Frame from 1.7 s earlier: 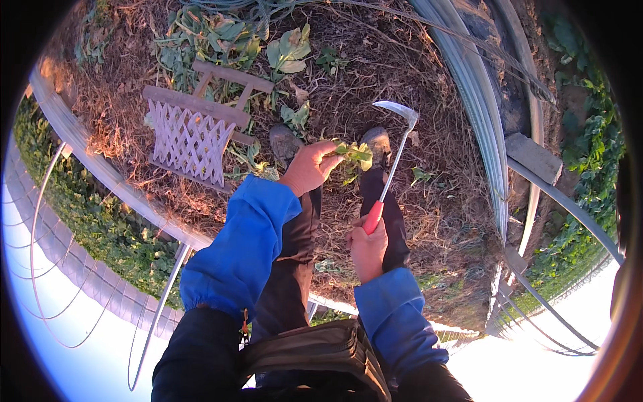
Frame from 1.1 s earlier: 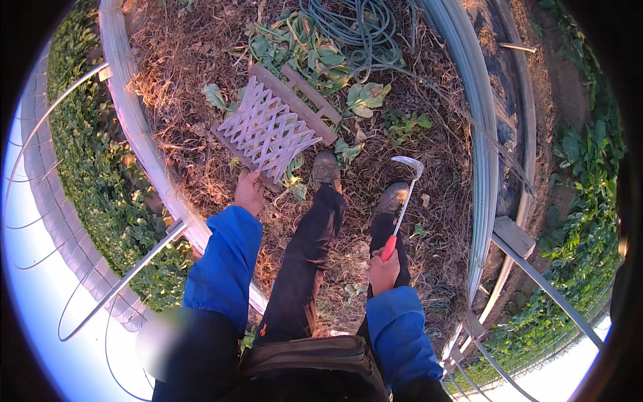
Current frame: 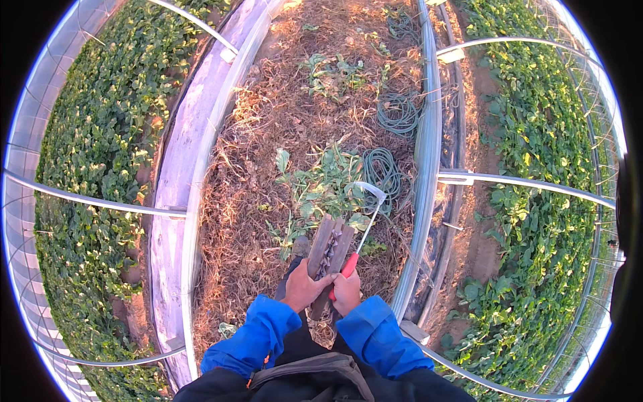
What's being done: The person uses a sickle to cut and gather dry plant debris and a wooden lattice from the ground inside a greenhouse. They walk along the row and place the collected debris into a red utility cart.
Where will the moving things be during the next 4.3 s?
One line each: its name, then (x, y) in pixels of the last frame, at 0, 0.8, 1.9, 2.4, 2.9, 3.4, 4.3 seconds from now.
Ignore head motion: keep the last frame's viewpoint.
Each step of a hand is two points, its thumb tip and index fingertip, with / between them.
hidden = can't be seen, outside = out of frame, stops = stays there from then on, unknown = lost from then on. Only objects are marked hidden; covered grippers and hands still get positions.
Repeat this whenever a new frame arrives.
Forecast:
red-handled sickle: (365, 235) (326, 233) (548, 274) (561, 199) (411, 135) (433, 131) (519, 229)
wooden folding stool with lattice seat: (328, 259) (320, 298) (242, 256) (256, 264) (250, 259) (260, 256) (258, 251)
left hand: (333, 276)/(315, 262) (312, 310)/(288, 270) (246, 284)/(258, 279) (259, 297)/(272, 296) (252, 295)/(267, 292) (255, 296)/(269, 294) (248, 286)/(260, 284)
right hand: (332, 273)/(336, 262) (309, 303)/(313, 280) (483, 316)/(487, 311) (466, 265)/(475, 259) (405, 243)/(415, 234) (421, 228)/(430, 221) (444, 311)/(449, 301)

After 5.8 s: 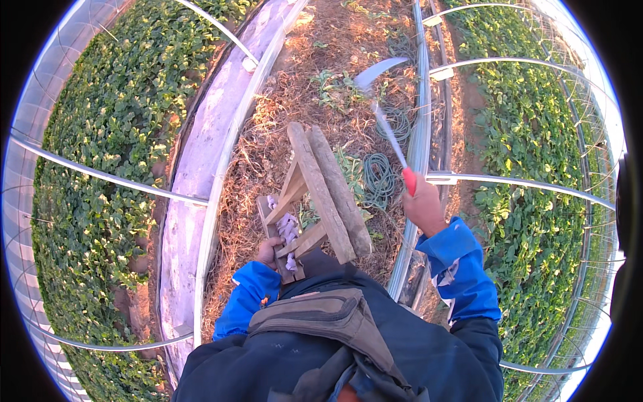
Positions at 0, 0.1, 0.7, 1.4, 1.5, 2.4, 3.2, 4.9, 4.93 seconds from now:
red-handled sickle: (390, 135) (362, 158) (394, 287) (404, 93) (406, 90) (392, 43) (405, 20) outside outside
wooden folding stool with lattice seat: (309, 206) (312, 203) (272, 155) (263, 149) (271, 136) (312, 19) (335, 4) outside outside
left hand: (281, 240)/(292, 239) (281, 237)/(292, 235) (265, 161)/(262, 158) (276, 153)/(257, 156) (286, 142)/(266, 148) (321, 21)/(305, 22) (345, 5)/(335, 9) outside outside
right hand: (403, 196)/(409, 189) (397, 202)/(402, 194) (399, 288)/(404, 293) (409, 112)/(410, 115) (408, 104)/(411, 107) (394, 45)/(397, 52) (410, 20)/(413, 25) outside outside

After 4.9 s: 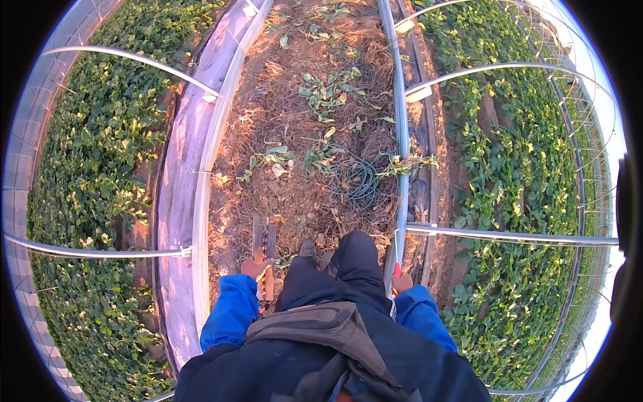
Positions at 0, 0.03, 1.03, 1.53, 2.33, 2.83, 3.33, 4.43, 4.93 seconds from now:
red-handled sickle: (397, 251) (397, 244) (379, 79) (375, 42) outside outside outside outside outside
wooden folding stool with lattice seat: (264, 256) (264, 248) (280, 120) (281, 17) outside outside outside outside outside
left hand: (274, 267)/(264, 269) (275, 257)/(265, 258) (290, 121)/(276, 137) (284, 16)/(277, 22) outside/(286, 5) outside outside outside outside
right hand: (393, 284)/(394, 287) (394, 272)/(396, 276) (383, 91)/(384, 96) (373, 47)/(377, 52) (360, 1)/(364, 5) outside outside outside outside

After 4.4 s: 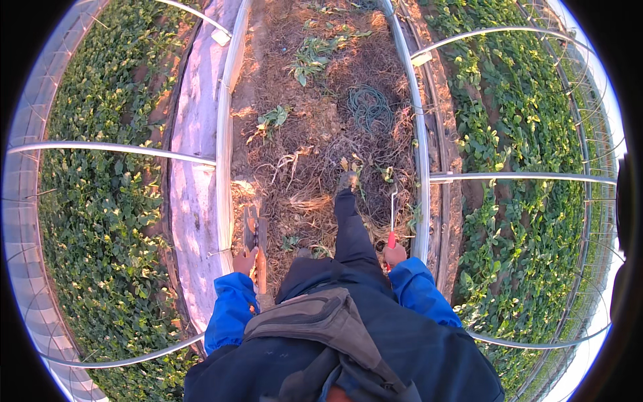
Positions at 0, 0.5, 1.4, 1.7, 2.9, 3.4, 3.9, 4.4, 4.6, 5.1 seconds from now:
red-handled sickle: (392, 219) (421, 138) (377, 40) (360, 27) outside outside outside outside outside outside
wooden folding stool with lattice seat: (255, 249) (271, 191) (268, 38) (266, 33) outside outside outside outside outside outside
left hand: (258, 247)/(251, 254) (271, 190)/(261, 209) (269, 33)/(259, 45) (267, 27)/(259, 38) outside outside outside outside outside outside
right hand: (384, 248)/(387, 249) (414, 155)/(417, 162) (376, 48)/(378, 53) (361, 31)/(365, 36) outside outside outside outside outside outside

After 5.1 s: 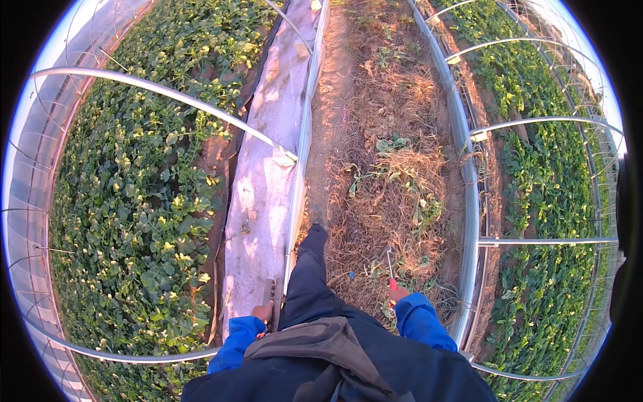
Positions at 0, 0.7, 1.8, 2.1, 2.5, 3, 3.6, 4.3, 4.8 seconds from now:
red-handled sickle: (391, 272) (391, 163) (402, 72) (385, 36) (384, 36) (379, 12) outside outside outside
wooden folding stool with lattice seat: (272, 303) (275, 183) (310, 67) (310, 49) (311, 36) (316, 15) outside outside outside
left hand: (273, 301)/(264, 311) (276, 175)/(266, 190) (308, 63)/(308, 71) (310, 44)/(306, 53) (314, 33)/(310, 40) (318, 12)/(313, 19) outside outside outside
right hand: (387, 290)/(389, 295) (392, 179)/(397, 189) (398, 75)/(404, 83) (385, 39)/(387, 43) (383, 36)/(388, 40) (381, 14)/(383, 17) outside outside outside

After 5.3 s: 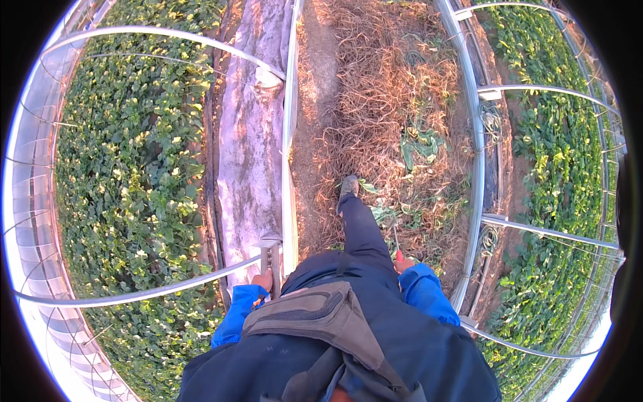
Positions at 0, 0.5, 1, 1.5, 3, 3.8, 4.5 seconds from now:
red-handled sickle: (397, 242) (415, 129) (391, 69) (375, 31) outside outside outside
wooden folding stool with lattice seat: (270, 266) (285, 189) (263, 106) (264, 51) outside outside outside
left hand: (268, 271)/(263, 283) (282, 186)/(274, 203) (264, 98)/(262, 118) (263, 46)/(257, 58) outside outside outside
right hand: (392, 264)/(396, 268) (411, 153)/(417, 159) (392, 83)/(399, 90) (370, 36)/(378, 43) outside outside outside

